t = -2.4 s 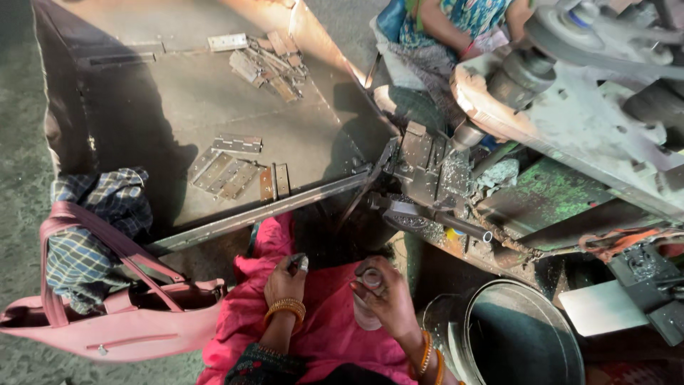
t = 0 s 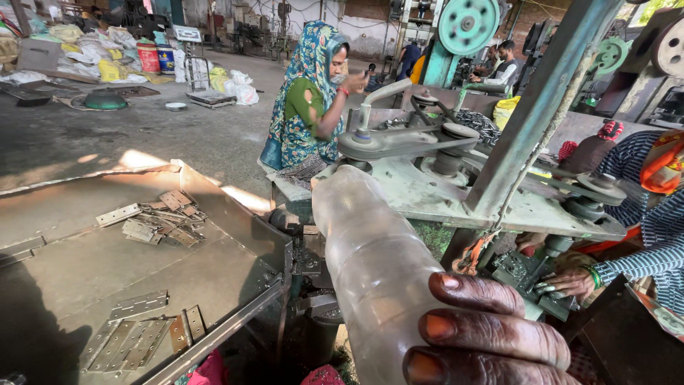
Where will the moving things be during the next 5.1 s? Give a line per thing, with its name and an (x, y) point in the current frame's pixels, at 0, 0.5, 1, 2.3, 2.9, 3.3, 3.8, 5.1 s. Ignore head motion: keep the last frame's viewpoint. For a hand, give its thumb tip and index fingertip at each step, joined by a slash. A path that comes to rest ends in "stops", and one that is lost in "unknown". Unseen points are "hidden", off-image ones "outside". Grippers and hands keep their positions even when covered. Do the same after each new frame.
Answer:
clear plastic bottle: (379, 273) (377, 263) (363, 297) outside outside outside outside outside
right hand: outside/(435, 358) (419, 384)/(427, 358) (415, 376)/(396, 353) outside outside/(338, 384) outside/(331, 384) outside/(339, 379) outside

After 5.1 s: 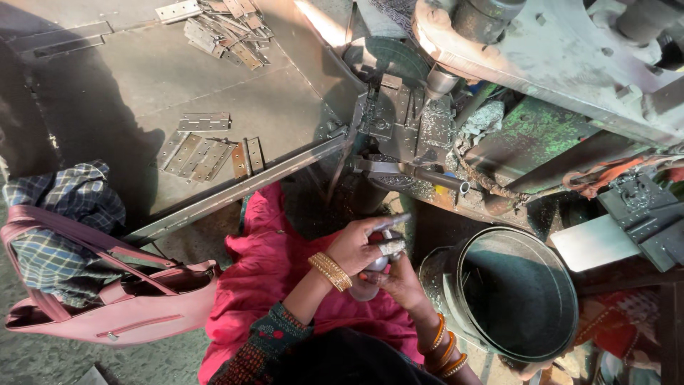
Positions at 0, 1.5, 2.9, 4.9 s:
clear plastic bottle: (369, 276) (471, 151) stops
pink cloth: (299, 283) (299, 283) (356, 212) (325, 274)
pile of metal hinges: (224, 28) (224, 28) hidden (257, 75)
left hand: (396, 247)/(406, 217) (298, 255)/(294, 246) (301, 190)/(307, 165) (272, 91)/(261, 74)
right hand: (367, 277)/(378, 238) (464, 198)/(485, 182) (449, 236)/(450, 236) unknown

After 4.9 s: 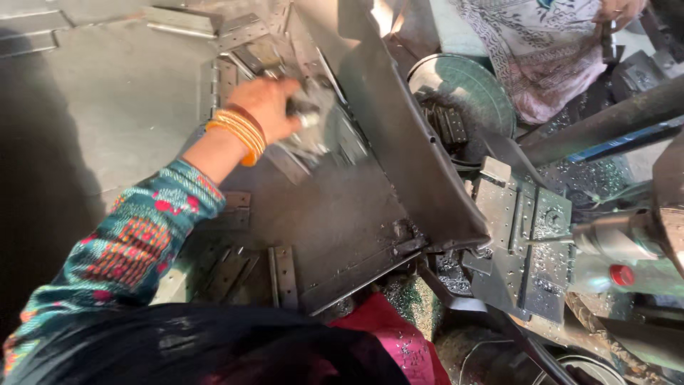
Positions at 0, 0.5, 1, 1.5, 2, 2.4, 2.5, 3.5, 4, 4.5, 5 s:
metal machine lever: (529, 348) (529, 348) (529, 348) (539, 346) (538, 345) (497, 359) (497, 359) (464, 321) (453, 330) (453, 322) (464, 326)
pile of metal hinges: (294, 112) (286, 113) (280, 113) (277, 176) (288, 202) stops
steel butt hinge: hidden (359, 221) (359, 221) (359, 221) (383, 207) (430, 283) (477, 303) (517, 227) (518, 219) (514, 218) (510, 209)

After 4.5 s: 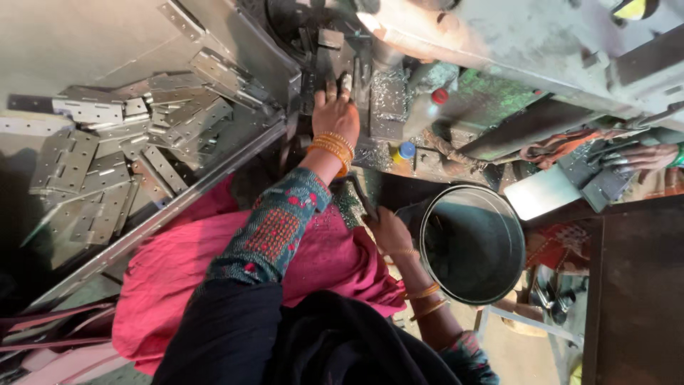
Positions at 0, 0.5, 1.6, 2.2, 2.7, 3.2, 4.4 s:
metal machine lever: (363, 198) (370, 195) (379, 177) (369, 199) (365, 197) stops
left hand: (352, 104)/(348, 102) (353, 103)/(351, 100) (367, 118)/(356, 113) (358, 121)/(352, 120) (354, 111)/(353, 100) (348, 107)/(349, 90) (354, 140)/(349, 133)
right hand: (365, 214)/(378, 215) (372, 207)/(383, 201) (383, 182)/(391, 174) (367, 212)/(378, 212) (368, 214)/(378, 215) (372, 215)/(381, 215) (367, 205)/(382, 206)

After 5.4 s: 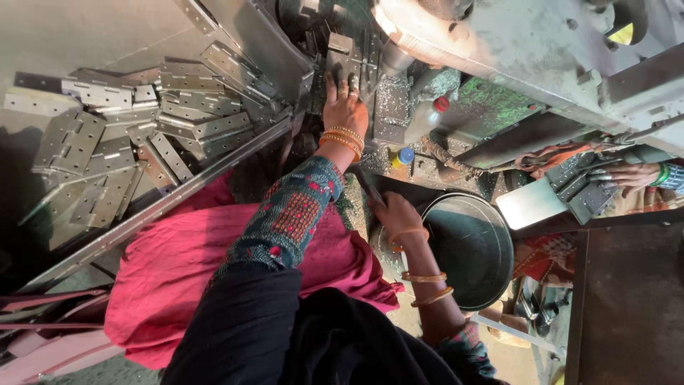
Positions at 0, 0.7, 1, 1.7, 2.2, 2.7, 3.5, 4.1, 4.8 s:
metal machine lever: (369, 188) (366, 191) (366, 183) (371, 186) (370, 191) (367, 191) (365, 194) (364, 197) (361, 202)
steel butt hinge: (355, 73) (354, 71) (356, 111) (359, 90) (357, 86) (356, 69) hidden hidden hidden
steel butt hinge: hidden hidden hidden hidden hidden hidden (281, 118) (352, 76) (353, 84)
left hand: (358, 112)/(358, 109) (357, 111)/(354, 94) (351, 137)/(362, 124) (359, 130)/(356, 126) (359, 123)/(357, 119) (355, 104)/(351, 101) (268, 119)/(267, 118) (348, 111)/(353, 102) (354, 127)/(350, 126)
right hand: (369, 209)/(382, 211) (366, 207)/(377, 209) (364, 196)/(381, 198) (369, 199)/(387, 199) (367, 208)/(377, 208) (365, 208)/(377, 213) (367, 214)/(373, 214) (361, 213)/(373, 214) (357, 222)/(367, 220)

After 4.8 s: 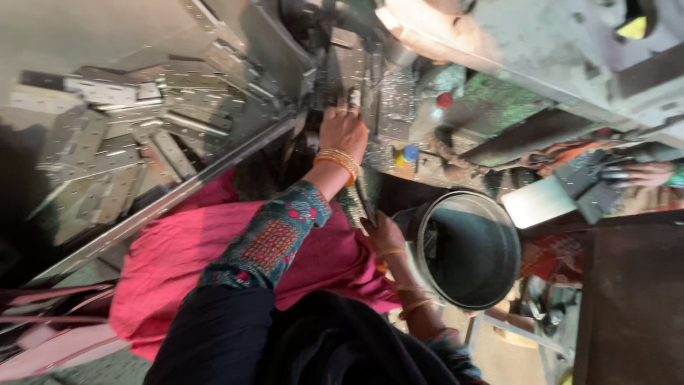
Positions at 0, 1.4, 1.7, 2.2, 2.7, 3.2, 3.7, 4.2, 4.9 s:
metal machine lever: (364, 200) (368, 183) (369, 180) (369, 183) (368, 196) (371, 188) (367, 189) (364, 200) (367, 192)
steel butt hinge: (357, 81) (363, 93) (376, 93) (360, 114) (360, 100) (362, 81) (365, 67) (367, 71) hidden
left hand: (358, 124)/(354, 123) (354, 123)/(357, 104) (369, 124)/(389, 112) (359, 135)/(357, 126) (363, 125)/(358, 114) (362, 115)/(360, 105) (362, 98)/(362, 88) (360, 116)/(363, 90) (341, 120)/(347, 105)
right hand: (361, 220)/(371, 218) (372, 199)/(384, 194) (367, 193)/(382, 192) (364, 197)/(383, 199) (367, 211)/(377, 212) (371, 204)/(382, 211) (370, 205)/(382, 211) (363, 211)/(374, 215) (367, 213)/(372, 218)

